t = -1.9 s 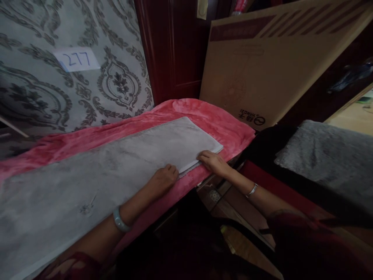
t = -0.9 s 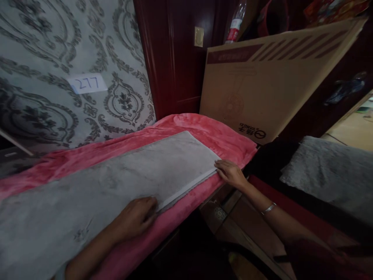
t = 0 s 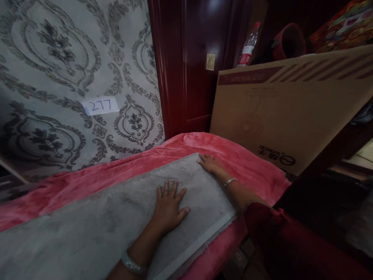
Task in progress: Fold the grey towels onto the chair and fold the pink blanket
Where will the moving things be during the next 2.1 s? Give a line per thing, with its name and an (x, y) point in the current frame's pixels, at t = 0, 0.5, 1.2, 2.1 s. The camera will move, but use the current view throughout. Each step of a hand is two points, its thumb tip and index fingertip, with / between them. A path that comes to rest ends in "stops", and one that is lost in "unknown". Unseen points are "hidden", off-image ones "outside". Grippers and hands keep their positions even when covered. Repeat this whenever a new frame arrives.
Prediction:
grey towel: (119, 222) (115, 224) (119, 223) (115, 231)
left hand: (188, 210)/(185, 190) (157, 189)/(150, 178) (159, 190)/(152, 180) (183, 207)/(184, 189)
right hand: (197, 160)/(198, 155) (195, 152)/(197, 154) (200, 154)/(202, 158) (217, 172)/(221, 173)

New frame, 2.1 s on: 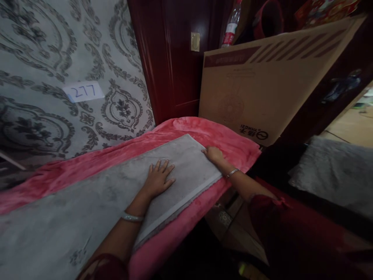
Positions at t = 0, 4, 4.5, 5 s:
grey towel: (114, 196) (157, 188) (152, 192) (150, 193)
left hand: (173, 179)/(173, 166) outside outside outside
right hand: (202, 150)/(206, 151) (219, 158)/(225, 160) (220, 163)/(223, 167) (206, 154)/(209, 147)

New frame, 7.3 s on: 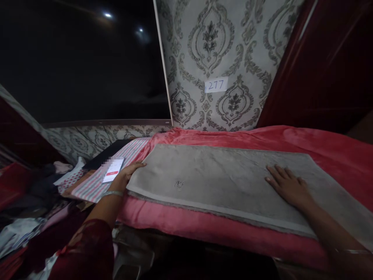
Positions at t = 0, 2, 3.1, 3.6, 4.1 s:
grey towel: (233, 180) (248, 181) stops
right hand: (267, 177)/(266, 167) (251, 186)/(248, 172) (241, 165)/(244, 153) (251, 187)/(252, 173) (201, 192)/(194, 174)

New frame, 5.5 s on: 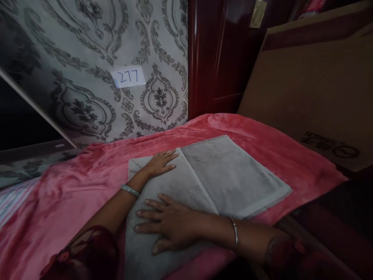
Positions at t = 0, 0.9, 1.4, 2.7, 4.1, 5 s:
grey towel: (198, 187) (198, 187) (194, 185) (194, 188) (177, 201) (175, 198)
left hand: (176, 166)/(178, 154) (186, 165)/(184, 153) (185, 162)/(184, 151) (198, 188)/(199, 180) unknown
right hand: (153, 253)/(135, 232) (186, 254)/(172, 219) (260, 168)/(258, 160) (270, 166)/(268, 167) (149, 251)/(138, 246) (148, 264)/(137, 258)

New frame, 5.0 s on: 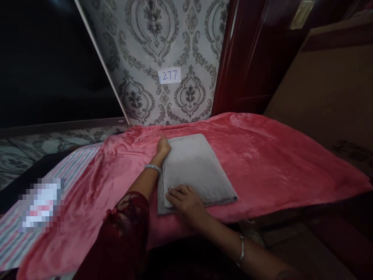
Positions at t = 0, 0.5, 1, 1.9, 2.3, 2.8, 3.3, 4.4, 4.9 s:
right hand: (170, 202)/(164, 197) (169, 204)/(164, 198) (172, 207)/(165, 202) (189, 194)/(178, 188) (189, 170)/(180, 162) (183, 144)/(180, 139) (176, 168)/(166, 163) (180, 167)/(172, 156) (192, 190)/(183, 178)

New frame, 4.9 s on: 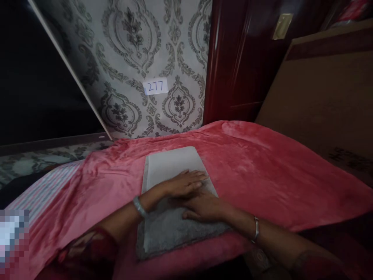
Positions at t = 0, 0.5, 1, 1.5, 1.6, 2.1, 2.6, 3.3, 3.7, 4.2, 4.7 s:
grey towel: (178, 196) (178, 196) (178, 196) (178, 196) (178, 196) (178, 196) (178, 196) (180, 196) (182, 194) (196, 189) (177, 206)
left hand: (201, 187)/(209, 179) (194, 155)/(195, 150) (191, 158)/(194, 152) (177, 186)/(183, 174) (178, 186)/(182, 172) (168, 159)/(166, 153) (148, 163)/(146, 158) (145, 169)/(140, 161) (146, 186)/(152, 170) (117, 161)/(115, 159) (126, 254)/(140, 246)
right hand: (180, 219)/(171, 202) (181, 220)/(167, 200) (182, 218)/(170, 202) (179, 241)/(163, 220) (178, 243)/(162, 222) (177, 244)/(162, 221) (174, 252)/(160, 222) (173, 230)/(152, 213) (215, 225)/(197, 204) (253, 140)/(247, 132) (222, 205)/(218, 199)

